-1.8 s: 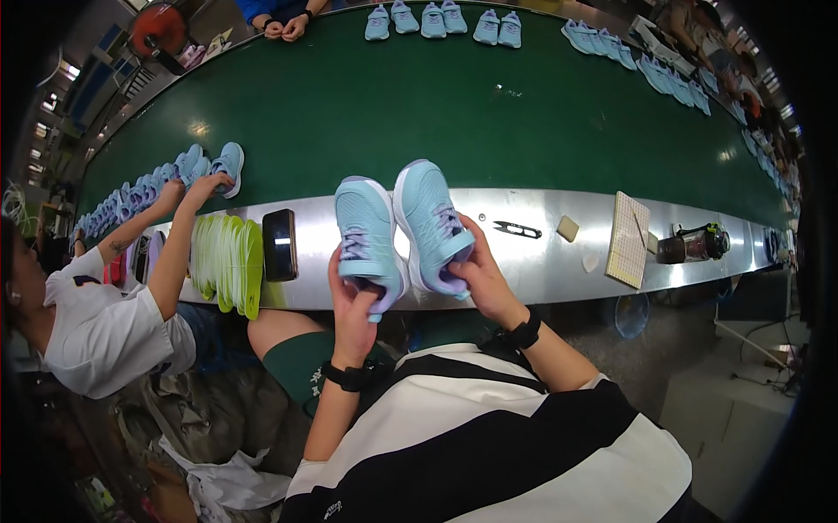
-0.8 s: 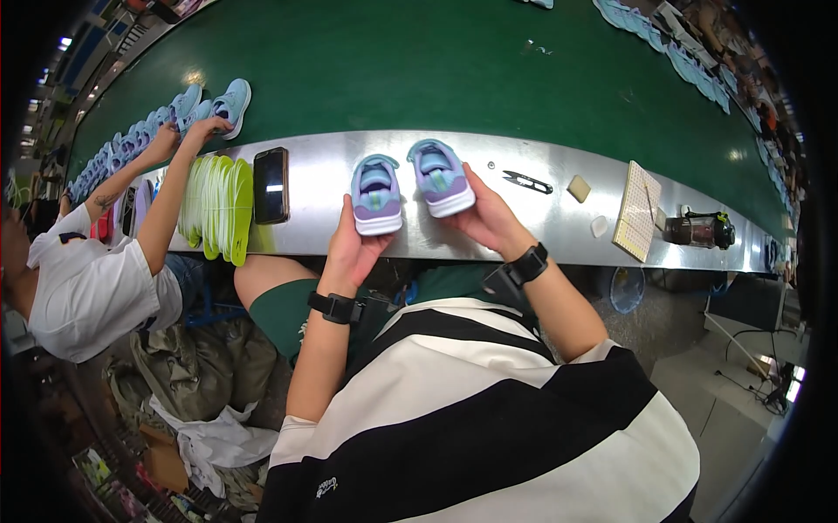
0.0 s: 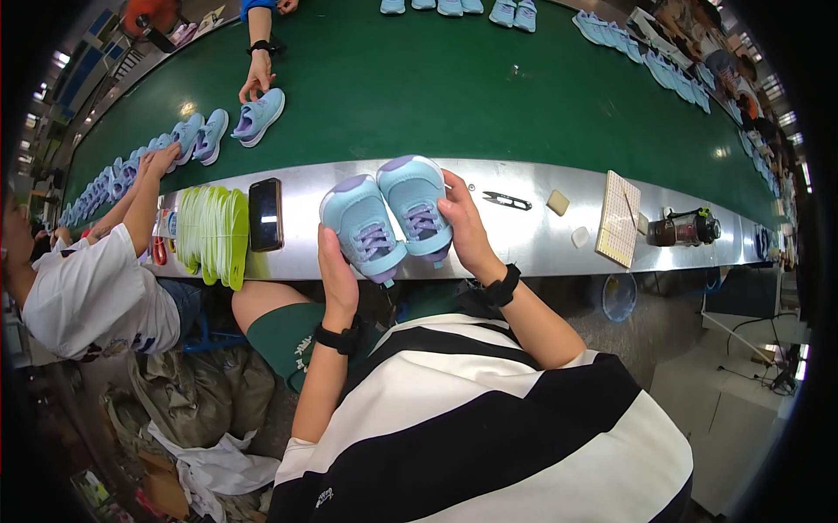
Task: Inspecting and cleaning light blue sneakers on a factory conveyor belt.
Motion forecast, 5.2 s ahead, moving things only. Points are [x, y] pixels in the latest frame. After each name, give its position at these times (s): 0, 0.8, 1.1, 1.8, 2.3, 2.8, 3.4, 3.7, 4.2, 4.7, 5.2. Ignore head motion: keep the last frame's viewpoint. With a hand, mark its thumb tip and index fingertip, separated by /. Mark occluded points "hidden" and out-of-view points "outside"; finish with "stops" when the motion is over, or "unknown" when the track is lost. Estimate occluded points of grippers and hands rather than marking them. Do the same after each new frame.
light blue sneaker: [363, 229] [365, 228] [367, 224] [382, 129] outside outside stops
light blue sneaker: [418, 208] [423, 214] [405, 221] [365, 169] outside outside stops
left hand: [322, 229]/[343, 208] [325, 229]/[348, 209] [350, 233]/[342, 222] [340, 231]/[333, 224] [343, 229]/[332, 219] stops
right hand: [440, 199]/[428, 174] [447, 210]/[432, 179] [415, 223]/[427, 185] [376, 141]/[390, 136] outside [417, 230]/[421, 200] [412, 228]/[418, 198] [411, 228]/[417, 197] [408, 228]/[415, 198] [408, 224]/[414, 195] [354, 178]/[345, 148]

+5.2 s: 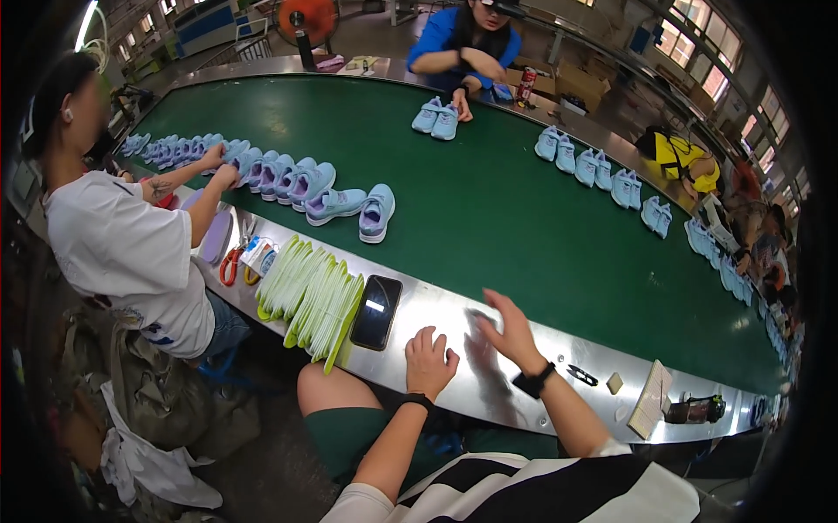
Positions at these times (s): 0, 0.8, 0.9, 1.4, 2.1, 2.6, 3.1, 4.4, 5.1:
light blue sneaker: [335, 205] [350, 212] [375, 215] [505, 371] [501, 369] [527, 378] [538, 382] [478, 368] [496, 383]
light blue sneaker: [377, 212] [391, 210] [418, 200] [544, 346] [555, 374] [608, 385] [613, 389] [560, 386] [588, 402]
left hand: [448, 353]/[442, 340] [440, 372]/[430, 352] [441, 363]/[432, 344] [436, 350]/[431, 340] [469, 379]/[467, 358] [486, 399]/[481, 363] [497, 408]/[482, 368] [459, 360]/[465, 354] [469, 375]/[477, 359]
right hand: [483, 321]/[486, 292] [338, 227]/[334, 225] [358, 223]/[353, 219] [506, 381]/[497, 372] [531, 378]/[530, 359] [553, 396]/[566, 358] [561, 396]/[572, 355] [548, 364]/[529, 353] [558, 366]/[534, 361]

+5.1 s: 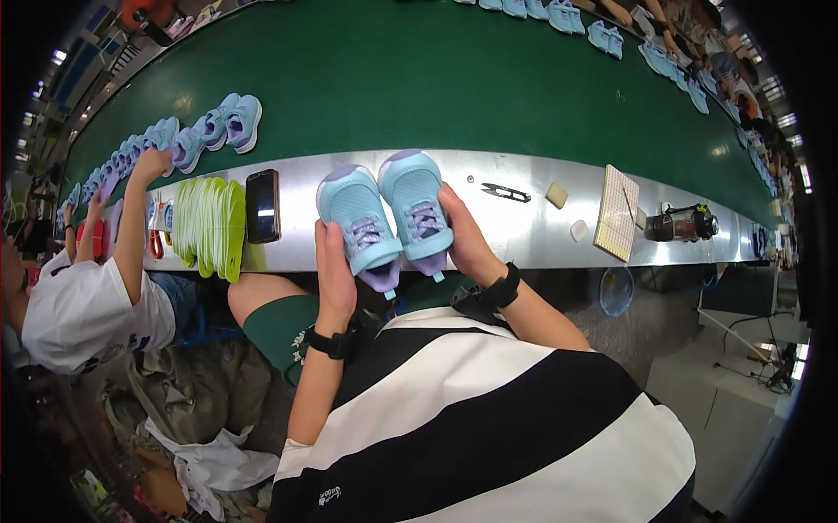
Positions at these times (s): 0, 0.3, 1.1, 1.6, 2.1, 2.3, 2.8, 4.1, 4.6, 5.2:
light blue sneaker: [359, 225] [356, 230] [382, 229] stops
light blue sneaker: [418, 209] [435, 220] [433, 255] [436, 293] [440, 298] [439, 298] [326, 342] [416, 395] stops
small white cleaning pad: [579, 230] [579, 230] [579, 230] [579, 230] [579, 230] [579, 230] [579, 230] [443, 369] [463, 366] [437, 374]
left hand: [322, 225]/[338, 206] [328, 225]/[340, 216] [441, 241]/[405, 181] [440, 281]/[410, 210] [433, 288]/[407, 221] [431, 286]/[407, 222] [310, 325]/[321, 262] [447, 399]/[448, 364] stops
right hand: [434, 184]/[408, 188] [456, 188]/[409, 199] [462, 217]/[419, 207] [441, 265]/[413, 210] [436, 270]/[412, 225] [431, 269]/[414, 226] [496, 214]/[496, 185] [456, 376]/[456, 365] [466, 379]/[465, 365] [451, 381]/[445, 366]

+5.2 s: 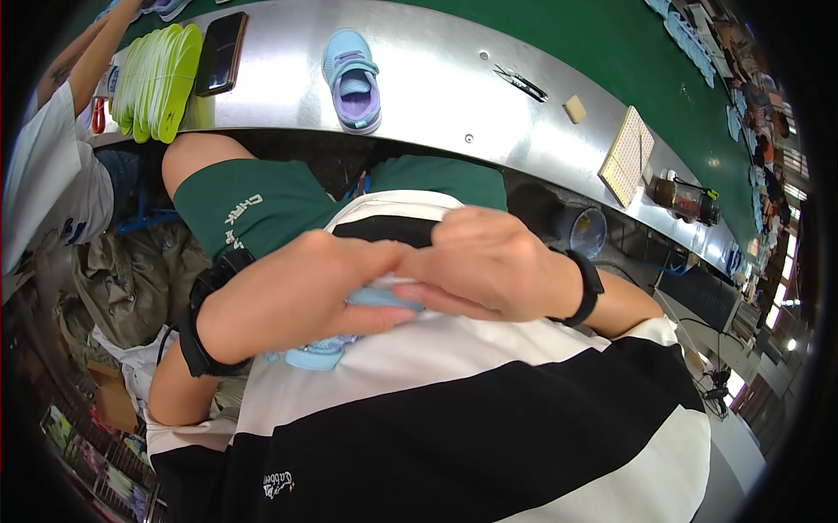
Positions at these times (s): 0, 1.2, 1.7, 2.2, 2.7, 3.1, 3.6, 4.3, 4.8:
light blue sneaker: [360, 307] [366, 314] [373, 311] [378, 305] [373, 305] stops
small white cleaning pad: [393, 282] [421, 300] [435, 302] [485, 292] [437, 298] [443, 299] [406, 297] [493, 262] [424, 303]
right hand: [412, 296]/[407, 272] [424, 310]/[422, 291] [436, 308]/[438, 290] [470, 301]/[477, 283] [435, 311]/[438, 291] [441, 308]/[447, 291] [418, 311]/[420, 289] [479, 279]/[488, 267] [433, 300]/[437, 278]

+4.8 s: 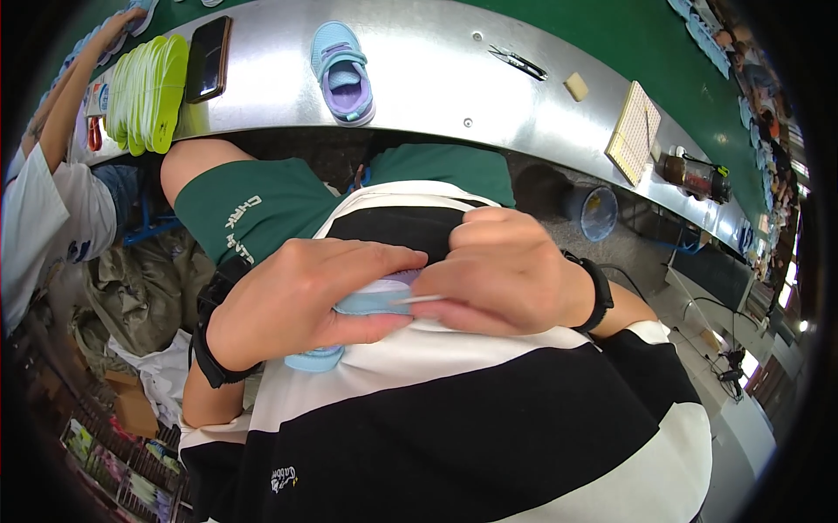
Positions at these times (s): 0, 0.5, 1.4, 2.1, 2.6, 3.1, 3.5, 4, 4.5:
light blue sneaker: [364, 305] [365, 304] [362, 303] [373, 298] [320, 160] [361, 80] [364, 102] [308, 94] [266, 105]
small white cleaning pad: [420, 299] [413, 295] [420, 296] [462, 276] [571, 127] [559, 123] stops
left hand: [396, 319]/[413, 259] [395, 317]/[412, 257] [396, 316]/[411, 259] [402, 315]/[417, 255] [363, 173]/[308, 73] [416, 91]/outside [413, 104]/outside [386, 107]/outside [341, 115]/[227, 22]
right hand: [431, 295]/[432, 273] [441, 303]/[434, 282] [444, 306]/[440, 282] [462, 297]/[462, 275] [565, 126]/[577, 133] [504, 53]/[500, 21] [363, 7]/outside [320, 3]/outside [273, 107]/outside

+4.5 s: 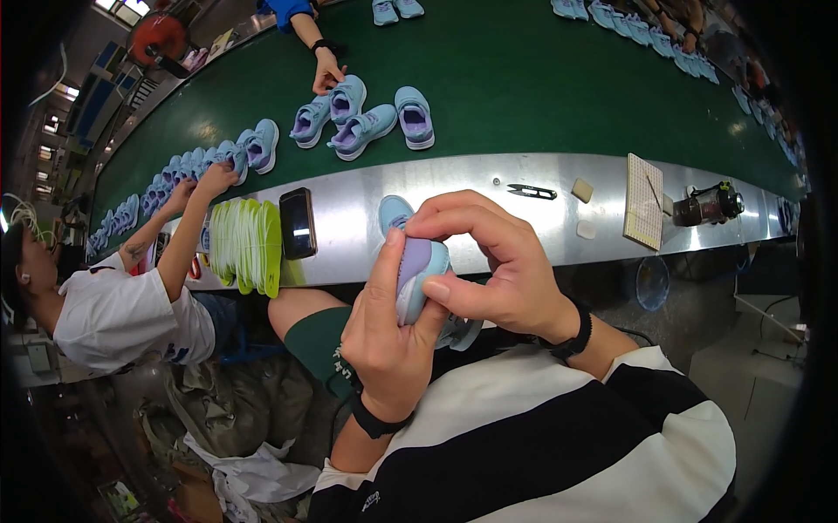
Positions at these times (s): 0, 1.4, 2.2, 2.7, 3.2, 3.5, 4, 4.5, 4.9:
light blue sneaker: [395, 214] [395, 214] [395, 214] [395, 214] [393, 161] [480, 3] outside stops
light blue sneaker: [424, 282] [414, 274] [416, 278] [430, 232] [422, 220] [457, 20] outside stops
light blue sneaker: [364, 131] [364, 131] [364, 131] [364, 131] [364, 131] [364, 131] [379, 127] [309, 171] [253, 179]
light blue sneaker: [414, 116] [414, 116] [414, 116] [414, 116] [414, 116] [414, 116] [427, 104] [343, 147] [286, 139]
left hand: [452, 282]/[392, 239] [415, 273]/[384, 234] [416, 269]/[387, 229] [367, 260]/[341, 242] [343, 220]/[345, 210] [340, 149]/[341, 141] [364, 142]/[364, 126] [310, 199]/[314, 182] [280, 236]/[246, 209]
right hand: [431, 285]/[424, 237] [424, 268]/[416, 249] [422, 256]/[416, 247] [416, 250]/[423, 207] [425, 199]/[428, 186] outside [449, 126]/[462, 108] [375, 175]/[373, 157] [354, 197]/[333, 140]

